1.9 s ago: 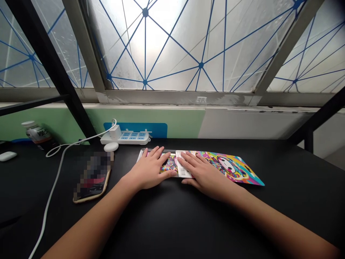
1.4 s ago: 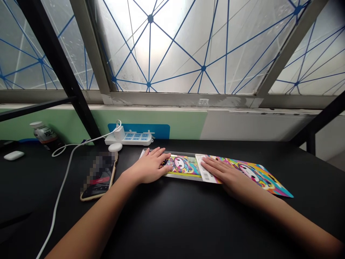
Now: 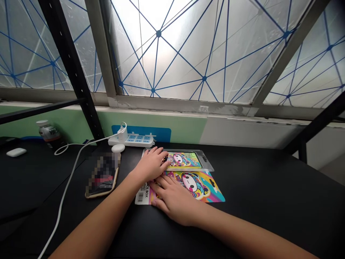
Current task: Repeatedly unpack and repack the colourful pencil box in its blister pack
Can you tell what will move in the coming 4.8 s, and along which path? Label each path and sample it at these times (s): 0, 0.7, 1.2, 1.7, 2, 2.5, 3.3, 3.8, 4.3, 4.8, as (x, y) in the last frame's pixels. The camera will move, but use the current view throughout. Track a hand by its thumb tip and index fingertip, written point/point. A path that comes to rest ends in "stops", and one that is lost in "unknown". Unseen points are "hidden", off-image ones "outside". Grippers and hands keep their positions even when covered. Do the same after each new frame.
colourful cartoon pencil box with green body: (175, 160) (175, 160) (172, 158) (173, 158) (173, 158) (182, 195) (189, 199) (186, 194) (186, 198) (182, 198)
colourful printed cardboard backing card: (180, 187) (181, 189) (180, 179) stops
left hand: (169, 161)/(168, 155) (165, 158)/(167, 156) (166, 158)/(167, 155) (166, 157)/(166, 151) (162, 156)/(159, 149) (149, 201)/(161, 192) (153, 217)/(149, 176) (153, 206)/(148, 178) (151, 194)/(152, 190) (155, 199)/(154, 180)
right hand: (152, 201)/(147, 182) (152, 195)/(157, 189) (185, 161)/(187, 155) (184, 163)/(187, 155) (186, 160)/(189, 152) (219, 211)/(209, 206) (211, 201)/(203, 185) (217, 180)/(211, 169) (214, 189)/(211, 179) (180, 186)/(180, 183)

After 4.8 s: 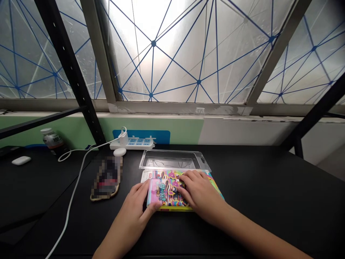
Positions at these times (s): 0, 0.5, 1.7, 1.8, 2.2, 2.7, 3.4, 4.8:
colourful cartoon pencil box with green body: (181, 194) (180, 191) (185, 193) (185, 193) (185, 191) (174, 151) (175, 158) (169, 158)
colourful printed cardboard backing card: (181, 180) (181, 180) (181, 180) (181, 180) (181, 180) (181, 180) (181, 180) (187, 187)
left hand: (157, 198)/(155, 181) (157, 204)/(157, 181) (142, 198)/(146, 178) (145, 198)/(145, 176) (156, 203)/(143, 171) (159, 150)/(152, 141) (162, 162)/(156, 152) (175, 156)/(168, 148)
right hand: (180, 185)/(180, 182) (177, 179)/(177, 177) (221, 202)/(212, 183) (219, 200)/(213, 180) (219, 204)/(215, 180) (194, 160)/(194, 149) (194, 172)/(189, 164) (185, 191)/(187, 187)

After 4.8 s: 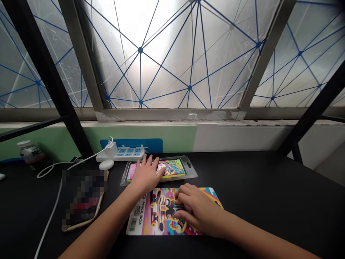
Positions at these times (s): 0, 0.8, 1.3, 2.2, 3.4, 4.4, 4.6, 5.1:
colourful cartoon pencil box with green body: (159, 170) (149, 175) (154, 179) (156, 181) (158, 183) (172, 173) (175, 171) (171, 185)
colourful printed cardboard backing card: (175, 211) (198, 192) (213, 186) (222, 183) (198, 186) (176, 180) (176, 180) (172, 192)
clear plastic blister tray: (160, 170) (151, 175) (155, 180) (155, 181) (159, 185) (177, 180) (177, 174) (172, 188)
left hand: (165, 168)/(158, 159) (160, 174)/(158, 163) (162, 178)/(161, 165) (164, 180)/(162, 166) (139, 152)/(151, 156) (164, 173)/(158, 168) (163, 176)/(159, 172) (172, 191)/(166, 173)
right hand: (175, 213)/(178, 207) (196, 173)/(204, 178) (194, 172)/(196, 172) (203, 169)/(207, 172) (184, 180)/(183, 164) (189, 177)/(197, 169) (191, 177)/(197, 174) (185, 199)/(173, 182)

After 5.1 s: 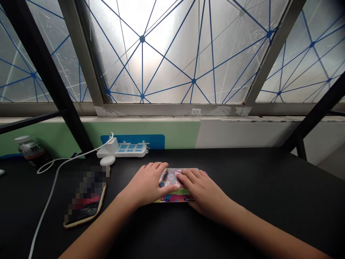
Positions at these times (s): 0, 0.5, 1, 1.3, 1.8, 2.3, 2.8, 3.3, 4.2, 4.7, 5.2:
colourful cartoon pencil box with green body: (175, 181) (175, 179) (178, 178) (176, 177) (178, 188) hidden hidden hidden (160, 178) stops
colourful printed cardboard backing card: (177, 189) (177, 186) (180, 176) (180, 173) (181, 177) (176, 180) (176, 179) (175, 180) (208, 180) (210, 175) (220, 166)
clear plastic blister tray: (176, 184) (176, 182) (180, 177) (178, 176) (179, 187) hidden hidden hidden (164, 172) stops
left hand: (176, 187)/(169, 169) (178, 191)/(171, 167) (183, 194)/(180, 161) (174, 178)/(165, 158) (181, 189)/(169, 181) (182, 200)/(174, 175) (181, 196)/(171, 167) (179, 200)/(170, 165) (174, 179)/(167, 161) (169, 178)/(163, 161) (161, 173)/(155, 158)
right hand: (189, 195)/(177, 178) (186, 192)/(183, 166) (189, 178)/(191, 160) (190, 181)/(196, 166) (191, 189)/(185, 180) (180, 202)/(173, 176) (182, 208)/(173, 176) (186, 213)/(176, 176) (195, 202)/(188, 179) (183, 194)/(174, 172) (206, 174)/(188, 164)

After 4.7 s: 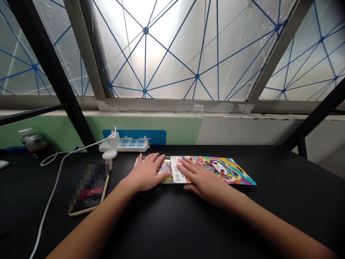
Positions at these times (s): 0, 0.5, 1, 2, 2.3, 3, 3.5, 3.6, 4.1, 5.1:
colourful cartoon pencil box with green body: (166, 169) (166, 169) (166, 169) (166, 169) (166, 169) (166, 165) (164, 163) (165, 162) (179, 167) (186, 234)
colourful printed cardboard backing card: (211, 170) (222, 162) (244, 163) (175, 196) (179, 197) (175, 185) stops
left hand: (171, 171)/(165, 156) (163, 167)/(156, 152) (164, 164)/(157, 151) (164, 163)/(162, 159) (164, 162)/(162, 161) (164, 162)/(162, 160) (164, 160)/(162, 156) (163, 160)/(160, 153) (163, 172)/(165, 163) (146, 224)/(139, 185)
right hand: (184, 187)/(176, 166) (207, 169)/(190, 159) (216, 172)/(196, 155) (138, 220)/(144, 189) (140, 223)/(146, 191) (176, 164)/(180, 160) (179, 171)/(181, 157) (180, 171)/(181, 156) (205, 168)/(201, 153) (215, 223)/(205, 194)

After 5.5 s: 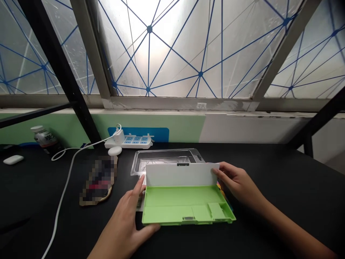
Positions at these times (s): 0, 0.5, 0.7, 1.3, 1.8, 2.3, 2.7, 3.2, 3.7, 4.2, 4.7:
colourful cartoon pencil box with green body: (187, 202) (182, 197) (183, 195) (178, 197) (174, 198) (173, 202) (174, 197) (173, 197) (175, 195) (177, 195) (171, 152)
left hand: (150, 219)/(141, 177) (148, 209)/(145, 185) (149, 208)/(148, 190) (148, 210)/(141, 179) (146, 211)/(133, 174) (134, 197)/(142, 182) (142, 204)/(137, 178) (133, 199)/(138, 182) (128, 206)/(133, 180) (146, 212)/(137, 178) (156, 157)/(148, 142)
right hand: (215, 170)/(213, 179) (217, 212)/(208, 181) (215, 193)/(209, 181) (205, 187)/(207, 183) (174, 186)/(177, 185) (185, 225)/(185, 206) (221, 242)/(208, 191) (220, 215)/(208, 194) (208, 195)/(203, 177) (215, 206)/(210, 183) (194, 162)/(193, 149)

